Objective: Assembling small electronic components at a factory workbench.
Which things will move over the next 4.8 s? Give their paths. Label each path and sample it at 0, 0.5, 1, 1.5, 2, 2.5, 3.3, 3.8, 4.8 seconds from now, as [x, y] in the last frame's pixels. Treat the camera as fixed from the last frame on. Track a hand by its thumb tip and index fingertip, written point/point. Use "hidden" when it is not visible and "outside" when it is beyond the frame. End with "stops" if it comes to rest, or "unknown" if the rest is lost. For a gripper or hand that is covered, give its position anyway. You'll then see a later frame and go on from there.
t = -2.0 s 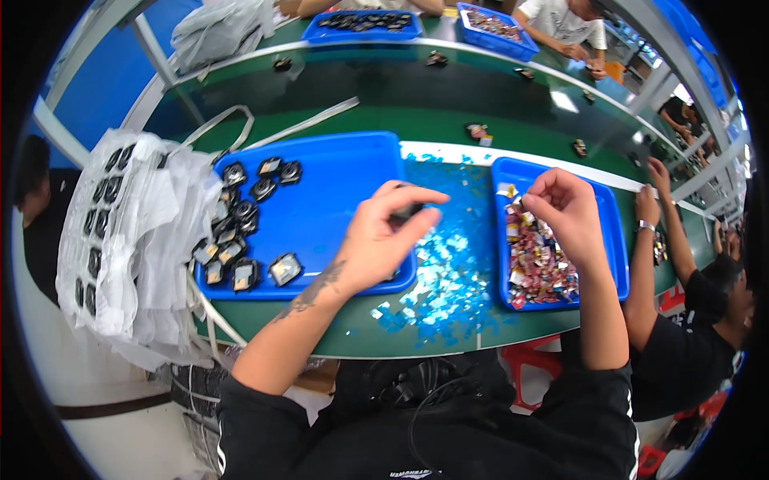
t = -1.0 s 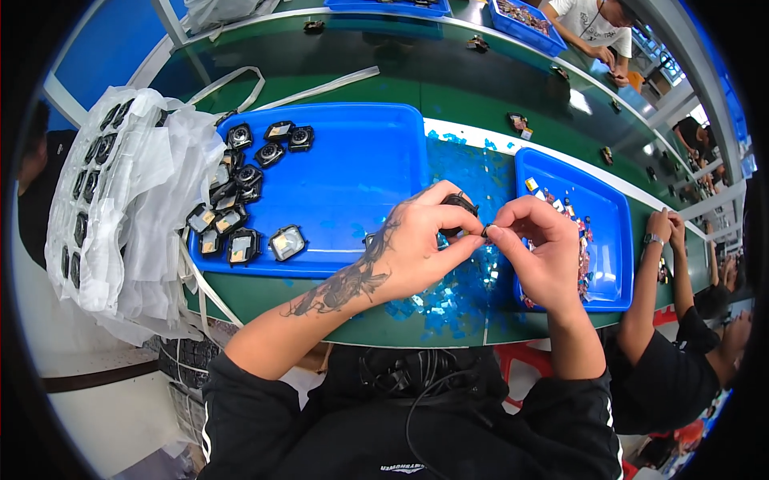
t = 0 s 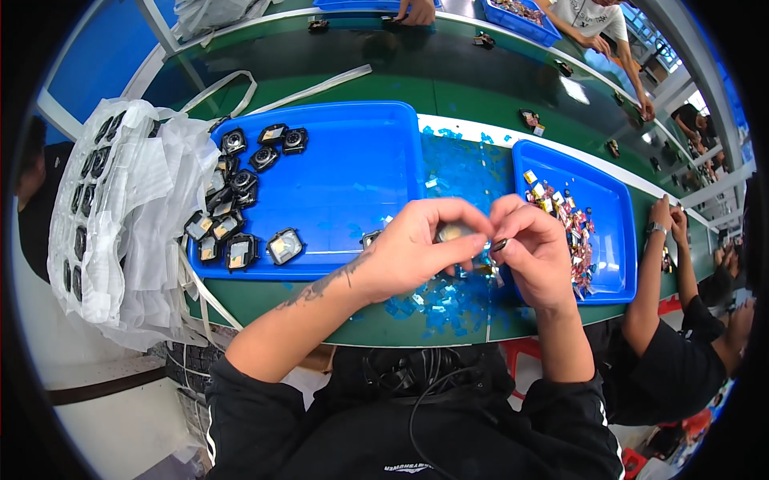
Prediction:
black watch case: [452, 232] [464, 228] [476, 198] [488, 202] [487, 207] [489, 216] [482, 224] [479, 226] [487, 234]
red circuit board with battery: [495, 254] [467, 245] [489, 239] [476, 243] [474, 247] [474, 254] [478, 260] [489, 224] [486, 227]
left hand: [479, 250]/[485, 243] [456, 243]/[471, 189] [459, 209]/[473, 188] [468, 227]/[480, 185] [468, 234]/[482, 191] [470, 237]/[485, 201] [465, 247]/[484, 232] [476, 243]/[479, 232] [479, 246]/[485, 235]
right hand: [505, 245]/[502, 236] [478, 243]/[481, 234] [500, 230]/[505, 221] [492, 223]/[496, 218] [488, 226]/[492, 216] [486, 233]/[515, 228] [514, 246]/[510, 238] [506, 247]/[507, 241] [513, 237]/[510, 234]

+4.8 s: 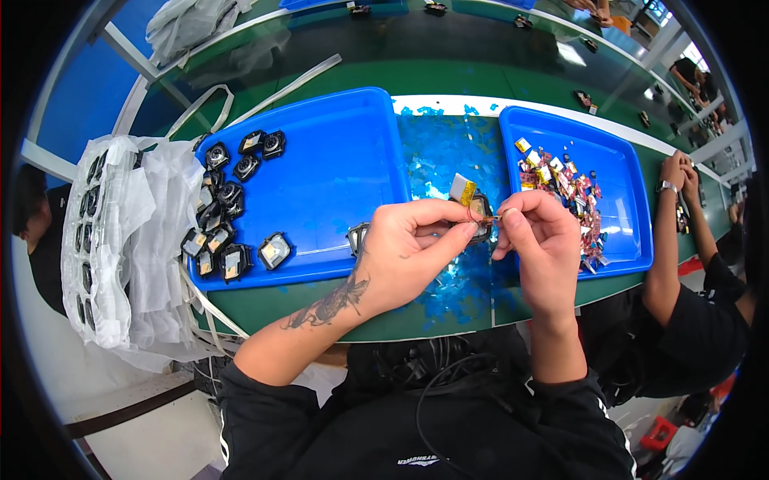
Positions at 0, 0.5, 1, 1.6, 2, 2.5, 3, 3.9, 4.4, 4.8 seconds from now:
black watch case: [476, 214] [475, 215] [465, 205] [472, 215] [478, 230] [482, 233] [480, 230] [486, 220] [477, 217] [474, 220]
red circuit board with battery: [473, 206] [474, 213] [453, 214] [473, 236] [466, 265] [463, 262] [471, 246] [479, 231] [465, 232] [458, 234]
left hand: [468, 228]/[474, 215] [474, 241]/[481, 224] [474, 241]/[484, 217] [473, 251]/[491, 224] [475, 266]/[493, 246] [478, 275]/[492, 253] [479, 257]/[489, 245] [477, 246]/[486, 197] [472, 238]/[482, 193] [472, 236]/[480, 193]
right hand: [505, 214]/[502, 211] [499, 224]/[503, 219] [499, 230]/[510, 225] [498, 238]/[512, 230] [500, 254]/[509, 246] [509, 256]/[507, 251] [503, 250]/[506, 241] [491, 235]/[513, 195] [484, 230]/[511, 180] [480, 236]/[498, 187]

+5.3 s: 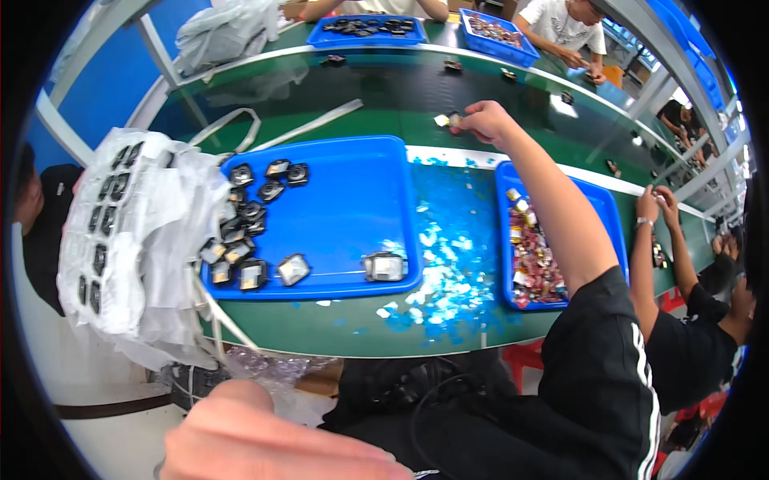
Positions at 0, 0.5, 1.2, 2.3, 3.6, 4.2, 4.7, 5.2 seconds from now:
black watch case: [457, 122] [487, 131] stops
red circuit board with battery: [447, 121] [480, 124] stops
black watch case: [278, 168] [305, 190] [347, 222] [437, 238] [435, 219] [459, 222] [471, 221] [471, 222]
red circuit board with battery: hidden hidden hidden [485, 258] [431, 264] [464, 247] [469, 259] [467, 260]
black watch case: [297, 174] [292, 178] [377, 210] stops
left hand: outside [284, 203]/[271, 158] [351, 214]/[336, 189] [471, 262]/[466, 251] [423, 241]/[414, 196] [454, 236]/[461, 201] [460, 248]/[471, 208] [455, 248]/[468, 209]
right hand: [452, 130]/[459, 119] [511, 140]/[511, 128] [560, 210]/[563, 203] [485, 241]/[481, 250] [442, 240]/[429, 239] [474, 240]/[473, 221] [474, 241]/[473, 230] [472, 242]/[475, 232]

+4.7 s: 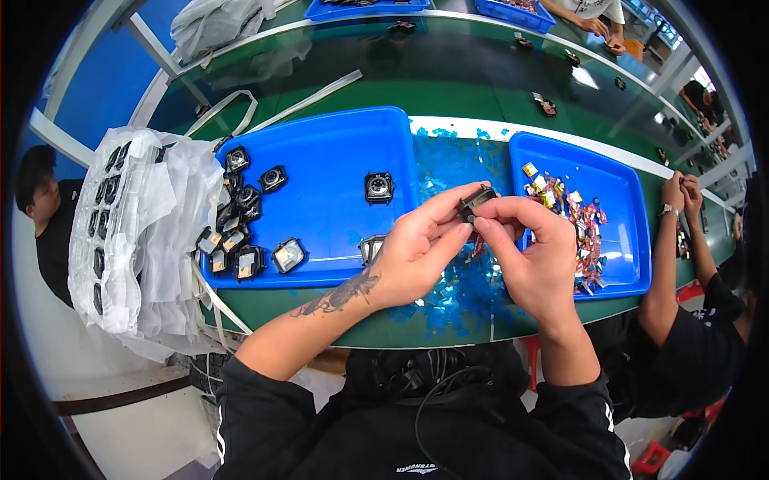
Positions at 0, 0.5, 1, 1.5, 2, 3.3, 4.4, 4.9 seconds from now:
black watch case: [478, 203] [478, 203] [479, 209] [468, 195] [476, 207] [475, 212] [473, 218] [482, 88]
red circuit board with battery: [477, 245] [475, 246] [471, 245] [473, 231] [484, 246] [480, 232] [479, 240] [481, 93]
left hand: [467, 232]/[480, 186] [462, 231]/[478, 187] [462, 225]/[481, 187] [454, 209]/[466, 165] [464, 244]/[487, 226] [471, 240]/[488, 207] [471, 240]/[478, 198] [393, 203]/[385, 179]
right hand: [483, 225]/[483, 213] [481, 225]/[484, 215] [481, 220]/[505, 228] [474, 250]/[484, 229] [500, 253]/[494, 241] [485, 232]/[502, 212] [481, 236]/[484, 211] [483, 97]/[485, 96]

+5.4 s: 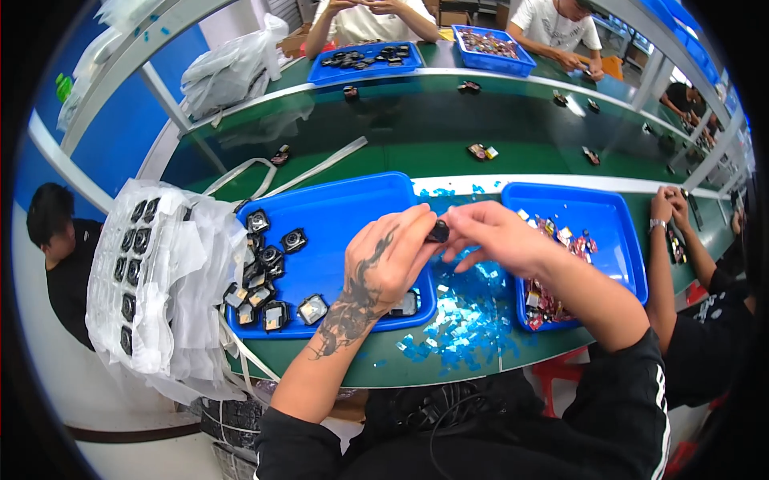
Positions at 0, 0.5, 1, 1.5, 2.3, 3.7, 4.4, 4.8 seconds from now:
black watch case: [436, 230] [461, 264] [460, 280] [451, 265] [453, 260] [474, 252] [469, 244] [467, 261]
red circuit board with battery: hidden hidden hidden [565, 237] [490, 288] [473, 288] [485, 282] [493, 292]
left hand: [427, 244]/[428, 213] [440, 277]/[457, 257] [454, 273]/[458, 267] [456, 264]/[463, 244] [478, 294]/[473, 282] [469, 278]/[475, 241] [459, 270]/[467, 236] [468, 283]/[478, 267]
right hand: [447, 209]/[434, 227] [468, 261]/[461, 248] [522, 247]/[522, 230] [566, 239]/[569, 235] [482, 272]/[479, 270] [477, 265]/[482, 261] [486, 285]/[491, 263] [502, 280]/[503, 269]

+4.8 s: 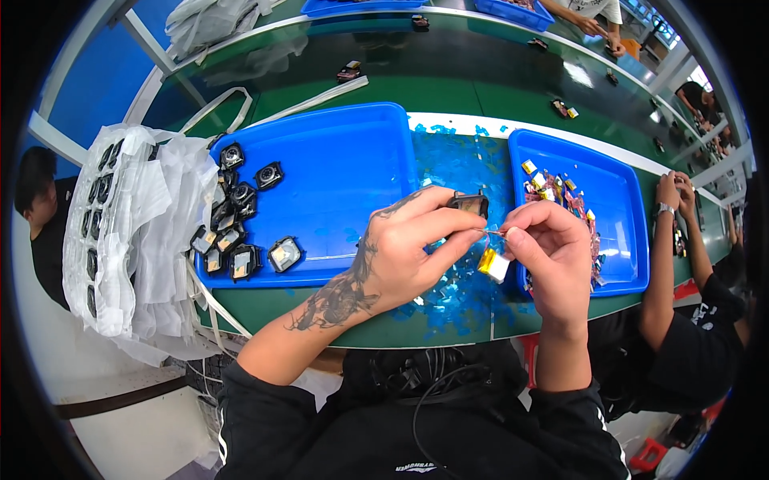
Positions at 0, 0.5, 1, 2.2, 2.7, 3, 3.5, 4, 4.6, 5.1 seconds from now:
black watch case: [469, 208] [481, 209] [480, 216] [515, 98] stops
red circuit board with battery: [496, 250] [493, 226] [491, 224] [515, 90] stops
black watch case: [268, 175] [268, 175] [268, 175] [333, 130] [421, 188] [426, 190] [433, 195] [441, 204] [438, 199] [445, 207]
red circuit board with battery: hidden hidden hidden hidden [560, 184] [513, 222] [447, 262] [444, 269] stops
left hand: [466, 235]/[480, 217] [476, 240]/[485, 200] [473, 238]/[491, 203] [325, 127]/[330, 113] [404, 179]/[405, 158] [451, 198]/[460, 171] [475, 246]/[471, 222] [467, 232]/[468, 218] [463, 231]/[464, 220] [469, 238]/[468, 230]
right hand: [507, 236]/[509, 224] [489, 235]/[511, 201] [487, 230]/[516, 191] [549, 112]/[551, 112] [562, 182]/[563, 173] [538, 202]/[539, 191] [486, 214]/[483, 212] [478, 202]/[476, 215] [485, 212]/[483, 225] [489, 207]/[484, 220]

